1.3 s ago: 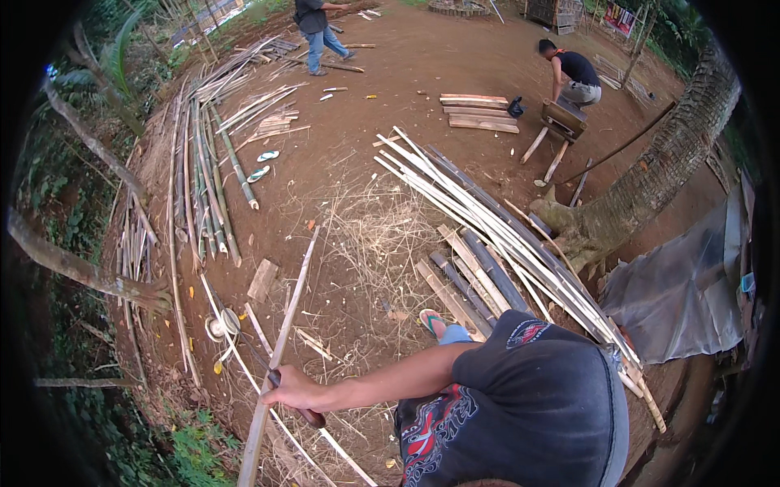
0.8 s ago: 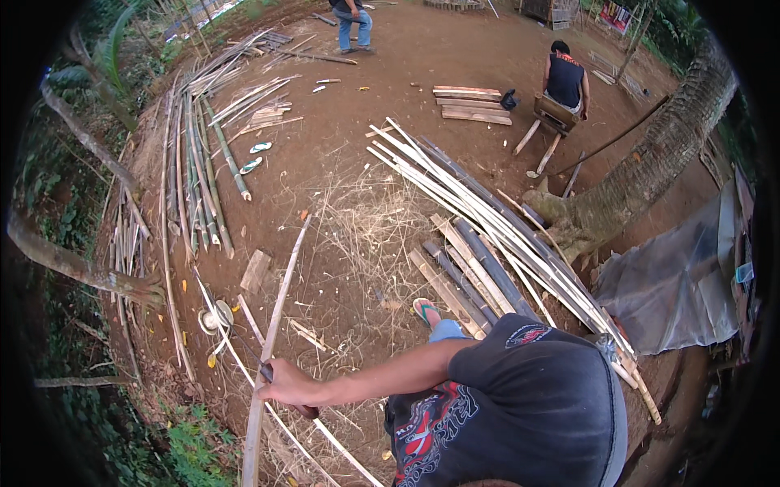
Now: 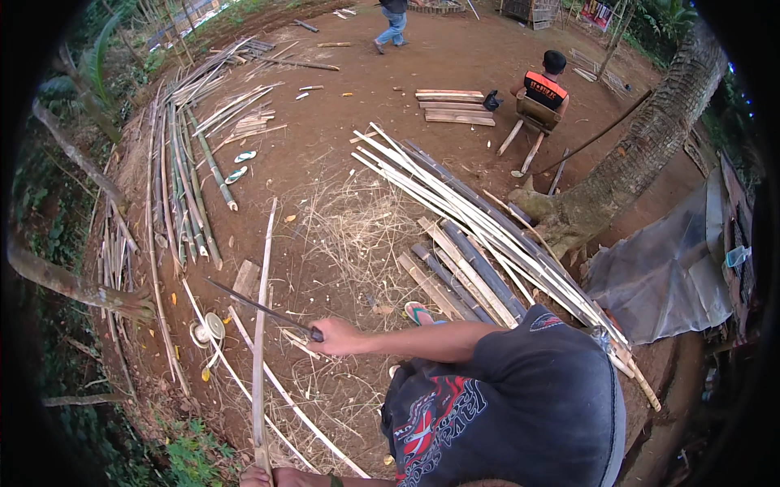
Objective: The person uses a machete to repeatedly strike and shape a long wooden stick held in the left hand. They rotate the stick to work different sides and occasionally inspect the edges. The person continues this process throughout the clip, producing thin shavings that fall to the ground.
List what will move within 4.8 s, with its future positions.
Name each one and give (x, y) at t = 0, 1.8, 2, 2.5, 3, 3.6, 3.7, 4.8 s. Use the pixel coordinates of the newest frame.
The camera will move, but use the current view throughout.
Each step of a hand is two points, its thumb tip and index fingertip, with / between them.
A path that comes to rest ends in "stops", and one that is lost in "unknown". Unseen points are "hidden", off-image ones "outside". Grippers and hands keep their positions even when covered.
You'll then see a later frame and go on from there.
long split bamboo stick: (258, 347) (230, 304) (234, 287) (237, 306) (242, 332) (255, 308) (261, 293) (218, 283)
machete with dark handle: (268, 310) (269, 372) (289, 282) (280, 321) (305, 335) (311, 312) (339, 249) (306, 257)
left hand: outside (243, 447)/(248, 421) (257, 425)/(255, 410) (274, 433)/(265, 423) outside/(281, 486) (278, 485)/(289, 472) (283, 482)/(292, 468) (178, 454)/(191, 410)
right hand: (309, 348)/(317, 339) (336, 343)/(347, 332) (332, 294)/(340, 292) (342, 316)/(350, 313) (344, 327)/(347, 324) (348, 290)/(350, 286) (354, 263)/(356, 262) (351, 289)/(366, 288)

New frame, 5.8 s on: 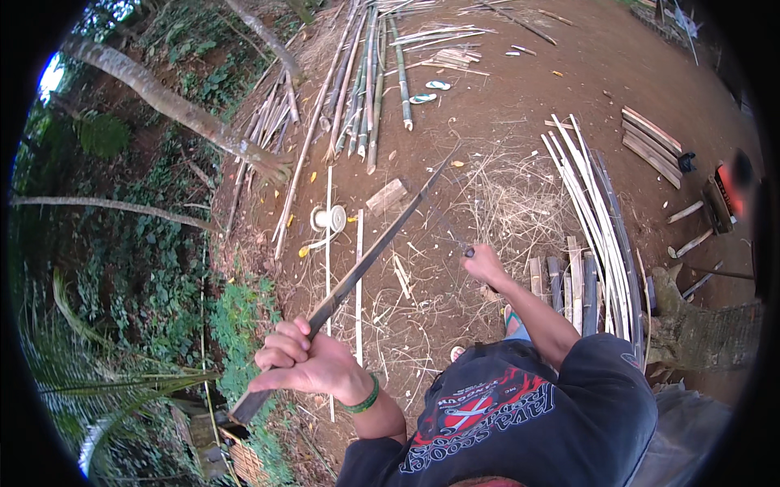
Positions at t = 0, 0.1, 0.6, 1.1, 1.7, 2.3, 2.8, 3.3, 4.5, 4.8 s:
long split bamboo stick: (363, 265) (368, 261) (395, 218) (397, 186) (383, 172) (324, 154) (297, 155) (292, 168) (286, 185) (292, 184)
machete with dark handle: (456, 241) (442, 237) (493, 214) (387, 262) (435, 205) (435, 194) (379, 177) (364, 195) (395, 193) (448, 191)
left hand: (248, 391)/(289, 366) (249, 392)/(289, 367) (251, 386)/(285, 364) (247, 329)/(281, 316) (225, 312)/(255, 291) (176, 260)/(192, 250) (156, 237)/(179, 237) (160, 248)/(183, 248) (167, 266)/(191, 266) (168, 266)/(192, 266)
right hand: (462, 264)/(470, 270) (459, 267)/(468, 273) (498, 240)/(502, 244) (444, 271)/(452, 272) (455, 225)/(460, 229) (439, 211)/(445, 214) (383, 203)/(390, 208) (385, 212)/(393, 216) (407, 207)/(413, 208) (441, 211)/(449, 212)

